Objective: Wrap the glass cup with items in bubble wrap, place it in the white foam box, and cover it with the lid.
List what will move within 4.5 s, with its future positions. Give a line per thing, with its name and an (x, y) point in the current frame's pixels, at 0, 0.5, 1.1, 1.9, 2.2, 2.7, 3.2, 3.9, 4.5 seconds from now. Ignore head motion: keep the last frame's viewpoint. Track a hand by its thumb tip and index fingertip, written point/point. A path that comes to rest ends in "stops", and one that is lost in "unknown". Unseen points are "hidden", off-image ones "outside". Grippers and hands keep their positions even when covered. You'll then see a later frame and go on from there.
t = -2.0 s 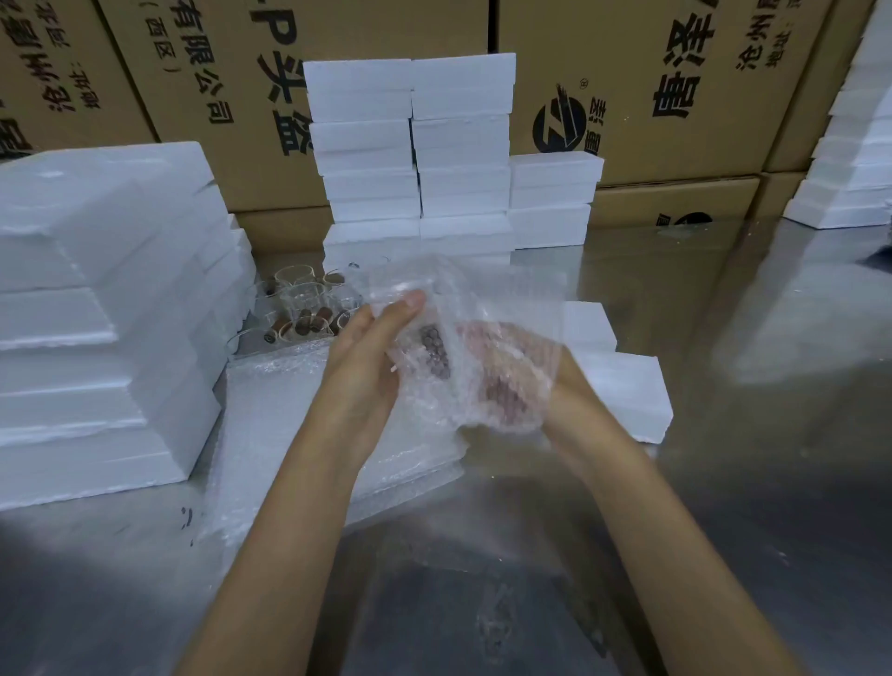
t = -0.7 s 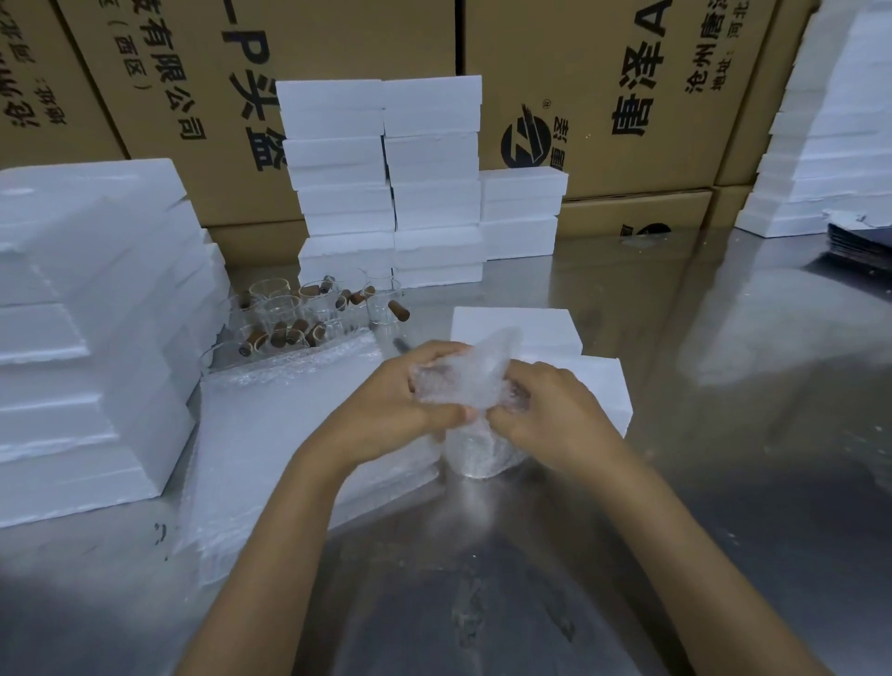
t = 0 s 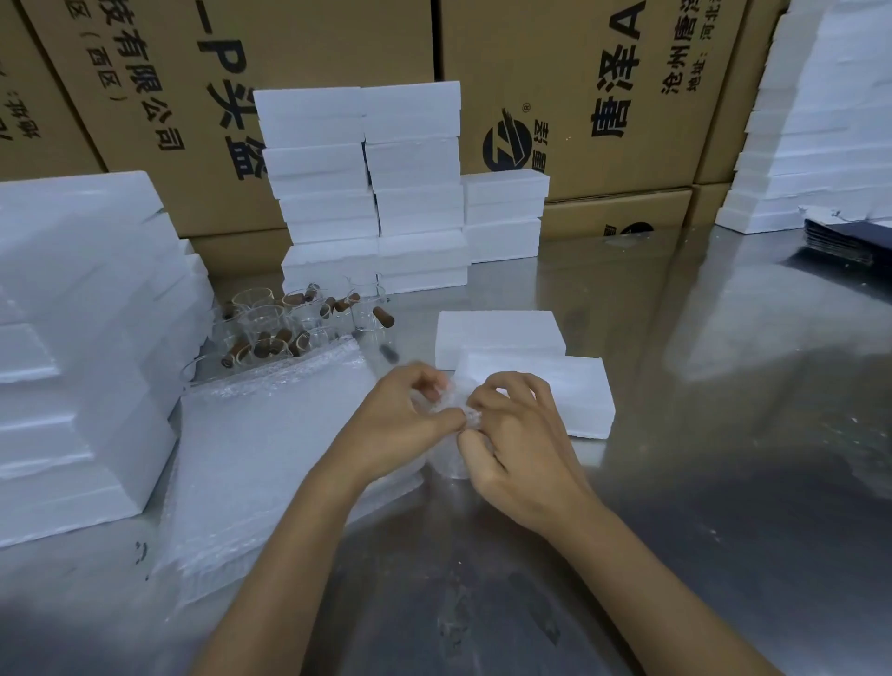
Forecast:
bubble-wrapped glass cup: (453, 432) (457, 443) (467, 398) (486, 378) (486, 378) hidden hidden hidden hidden
white foam box base: (564, 394) (564, 394) (543, 388) (531, 406) (531, 406) (531, 406) (522, 413) (626, 367) (660, 272)
white foam lid: (499, 334) (499, 334) (499, 334) (499, 334) (528, 292) (525, 357) (521, 353) (614, 319) (644, 243)
left hand: (470, 411)/(457, 389) (444, 405)/(462, 421) (478, 405)/(462, 351) (473, 307)/(438, 301) (445, 290)/(438, 286) (464, 344)/(441, 331) (454, 346)/(433, 323) (564, 323)/(518, 306) (622, 243)/(585, 238)
right hand: (475, 427)/(478, 446) (481, 431)/(480, 456) (582, 381)/(589, 363) (593, 343)/(582, 351) (601, 307)/(577, 305) (573, 331)/(583, 337) (574, 342)/(569, 352) (572, 364)/(573, 331) (601, 288)/(621, 250)

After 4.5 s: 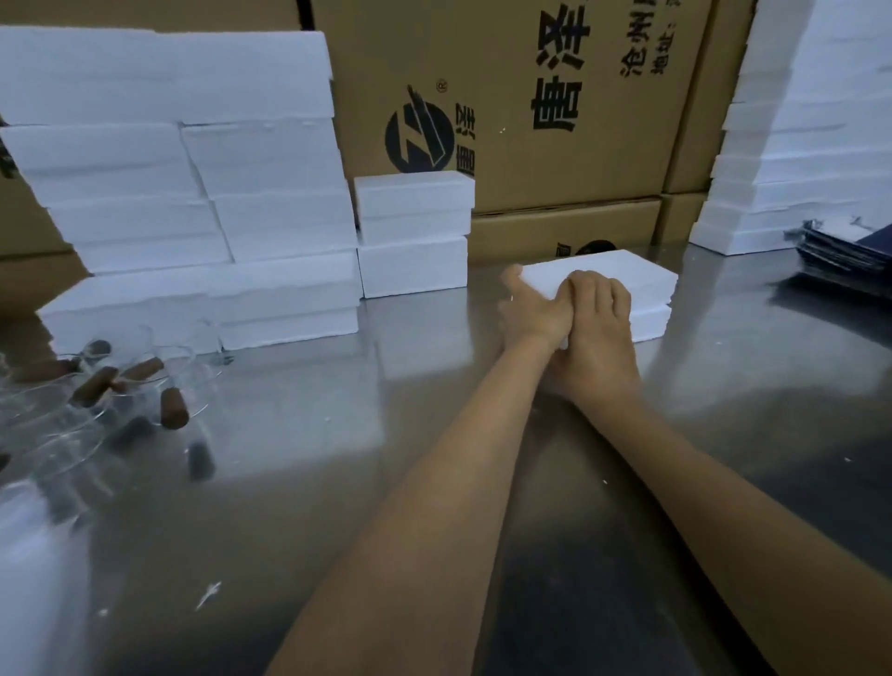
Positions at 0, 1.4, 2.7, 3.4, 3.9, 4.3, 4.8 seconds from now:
white foam box base: (627, 322) (596, 316) stops
white foam box base: (288, 325) (288, 325) (316, 476) outside stops
white foam lid: (283, 282) (283, 282) (338, 382) (348, 382) (340, 429) (376, 419) (376, 419)
glass cup with wooden handle: (167, 385) (167, 385) (167, 385) (167, 385) (167, 385) (172, 393) (186, 396)
bubble wrap bag: (35, 592) (35, 592) (35, 592) (35, 592) (35, 592) (35, 592) (78, 630)
left hand: (571, 276)/(520, 266) (261, 345)/(221, 335) (260, 493)/(215, 448) (201, 509)/(160, 454) (143, 497)/(162, 432) outside/(44, 534) outside
right hand: (543, 342)/(570, 286) (348, 358)/(383, 327) (384, 481)/(413, 402) (434, 514)/(446, 455) (381, 424)/(407, 406) (100, 413)/(144, 388) (138, 422)/(149, 421)

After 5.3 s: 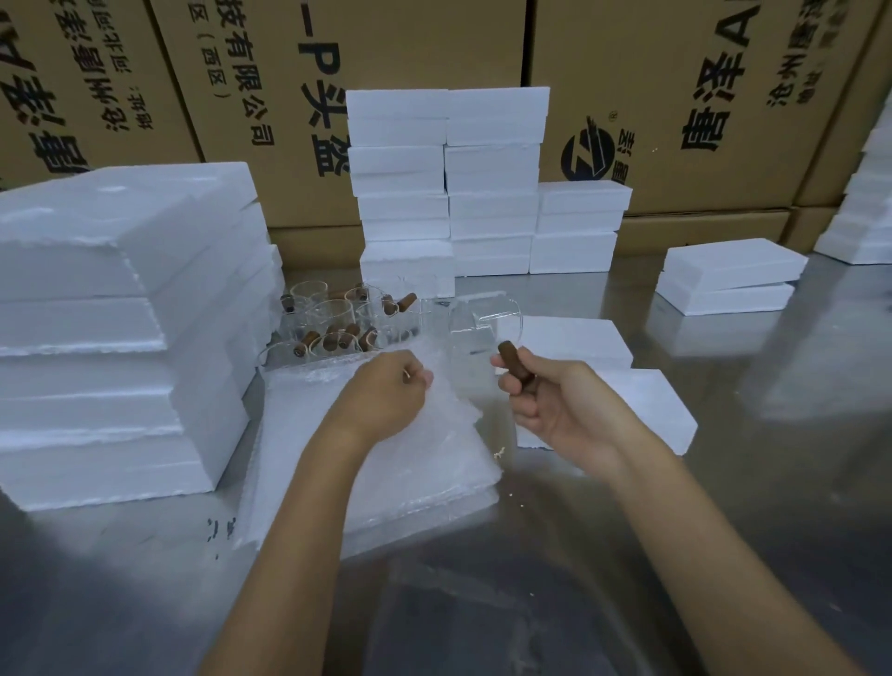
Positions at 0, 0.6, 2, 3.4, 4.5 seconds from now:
glass cup with wooden handle: (488, 334) (523, 382) (485, 382) (535, 438) (522, 458)
bubble wrap bag: (383, 425) (444, 329) (505, 371) (542, 417) (528, 458)
left hand: (427, 369)/(425, 388) (543, 367)/(531, 396) (519, 363)/(487, 330) (536, 447)/(549, 408) (507, 420)/(525, 426)
right hand: (514, 353)/(490, 366) (532, 376)/(529, 394) (532, 425)/(518, 431) (551, 414)/(560, 402) (522, 417)/(580, 447)

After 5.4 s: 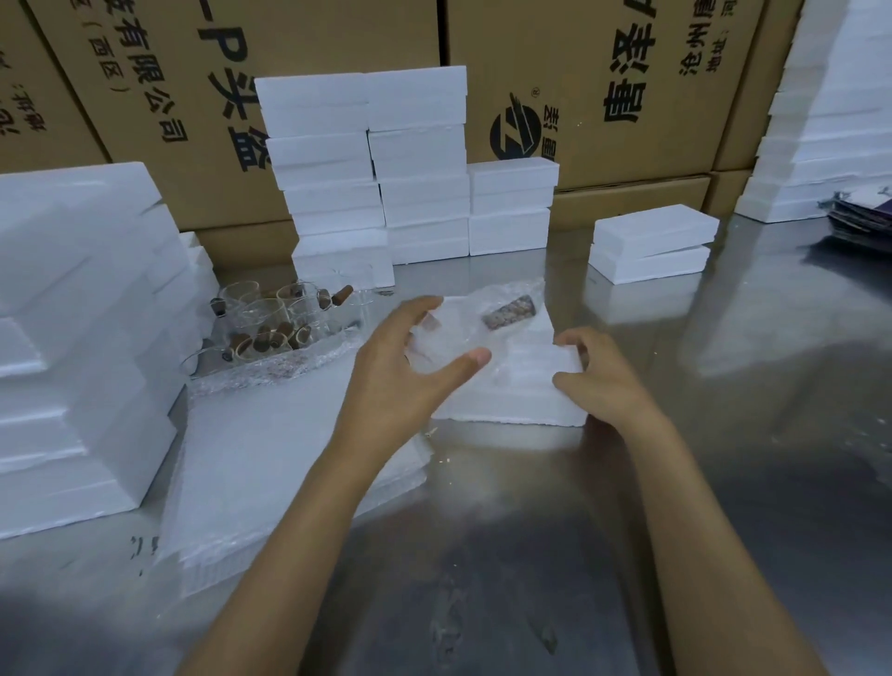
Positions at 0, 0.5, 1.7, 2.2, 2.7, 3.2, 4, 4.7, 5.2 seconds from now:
white foam box base: (513, 390) (515, 401) (505, 411) (507, 405) (630, 334) (655, 280) (664, 279) stops
white foam lid: (519, 318) (519, 318) (505, 351) (517, 348) (643, 295) (671, 247) stops
glass cup with wooden handle: (467, 332) (484, 367) hidden hidden hidden hidden hidden hidden hidden
bubble wrap bag: (474, 329) (489, 365) hidden hidden hidden hidden hidden hidden hidden
white foam box base: (346, 279) (346, 279) (346, 279) (346, 279) (346, 279) (346, 279) (346, 279) (364, 261) (450, 303)
white foam lid: (341, 248) (341, 248) (341, 248) (341, 248) (341, 248) (341, 248) (341, 248) (365, 225) (446, 252)
left hand: (486, 350)/(442, 297) (485, 377)/(460, 325) (445, 332)/(428, 326) (458, 336)/(439, 328) (571, 325)/(573, 309) (559, 315)/(567, 308) (304, 230)/(286, 235) (335, 227)/(321, 234) (407, 258)/(384, 271)
right hand: (561, 378)/(553, 343) (560, 381)/(543, 347) (563, 321)/(571, 329) (467, 343)/(488, 332) (593, 327)/(628, 283) (633, 271)/(661, 239) (408, 276)/(420, 265) (399, 262)/(406, 246) (493, 290)/(505, 278)

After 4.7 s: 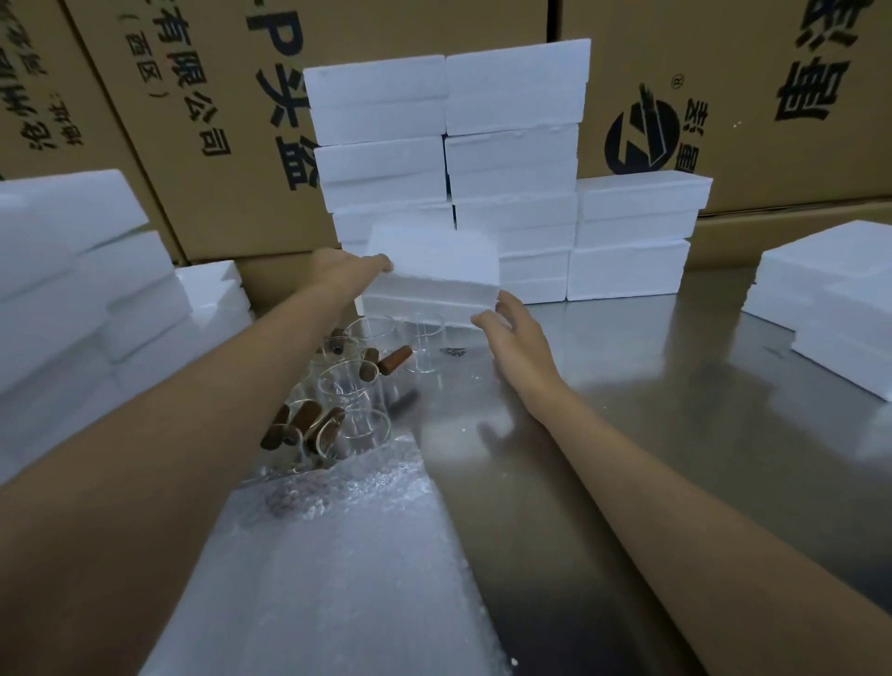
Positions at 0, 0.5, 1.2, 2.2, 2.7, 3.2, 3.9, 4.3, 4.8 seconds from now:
white foam box base: (428, 309) (577, 411) (625, 608) stops
white foam lid: (433, 261) (589, 328) (635, 431) (715, 540) stops
glass cup with wooden handle: (355, 422) (355, 422) (355, 422) (353, 423) (520, 369) (607, 528) (607, 597) (643, 569) (605, 552)
bubble wrap bag: (334, 571) (334, 571) (334, 571) (334, 571) (324, 591) (364, 540) (419, 500) (506, 430) (545, 468)
left hand: (392, 261)/(373, 271) (505, 326)/(463, 345) (525, 423)/(501, 449) (393, 546)/(401, 505) (433, 562)/(401, 529) (416, 508)/(435, 533) (536, 640)/(579, 642) outside outside
right hand: (478, 314)/(488, 289) (660, 392)/(677, 367) (720, 408)/(713, 453) (306, 445)/(363, 425) (496, 370)/(502, 380) (661, 591)/(645, 588) outside/(572, 585) (679, 667)/(637, 602) (620, 628)/(625, 571)

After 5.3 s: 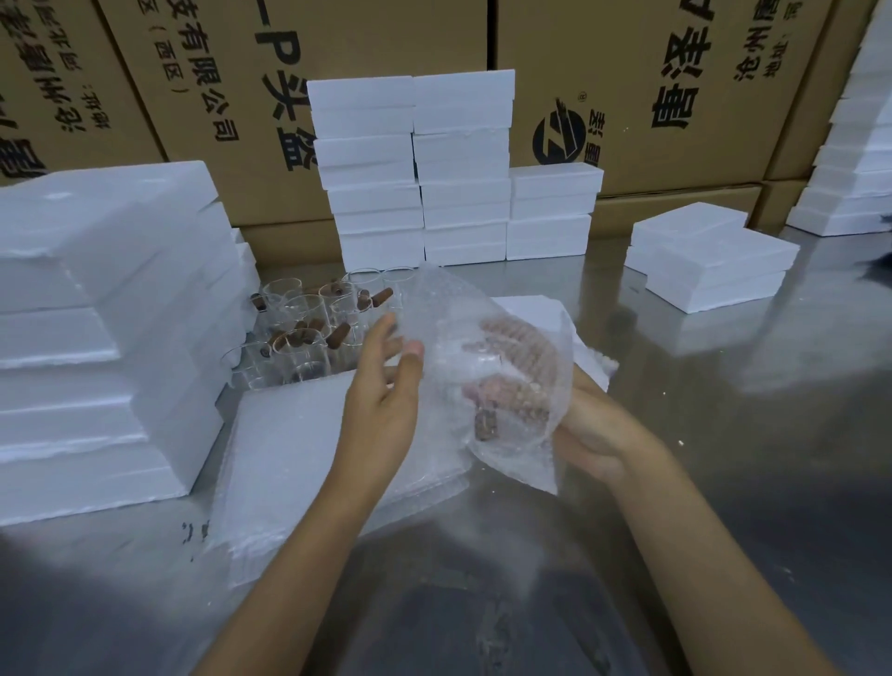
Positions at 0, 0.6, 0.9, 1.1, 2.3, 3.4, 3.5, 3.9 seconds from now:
glass cup with wooden handle: (481, 383) (467, 389) (458, 379) (392, 348) (525, 428) stops
bubble wrap bag: (488, 369) (488, 396) (479, 381) (413, 313) (523, 403) (516, 432) (515, 432) (521, 428)
left hand: (418, 341)/(405, 304) (453, 353)/(432, 340) (440, 343)/(438, 340) (377, 320)/(372, 314) (499, 410)/(504, 399) (502, 422)/(516, 405) (494, 422)/(507, 407) (517, 446)/(508, 432)
right hand: (486, 376)/(476, 347) (483, 391)/(469, 366) (467, 373)/(466, 323) (560, 332)/(543, 335) (547, 347)/(528, 357) (509, 413)/(510, 422) (508, 414)/(512, 429) (523, 369)/(498, 394)

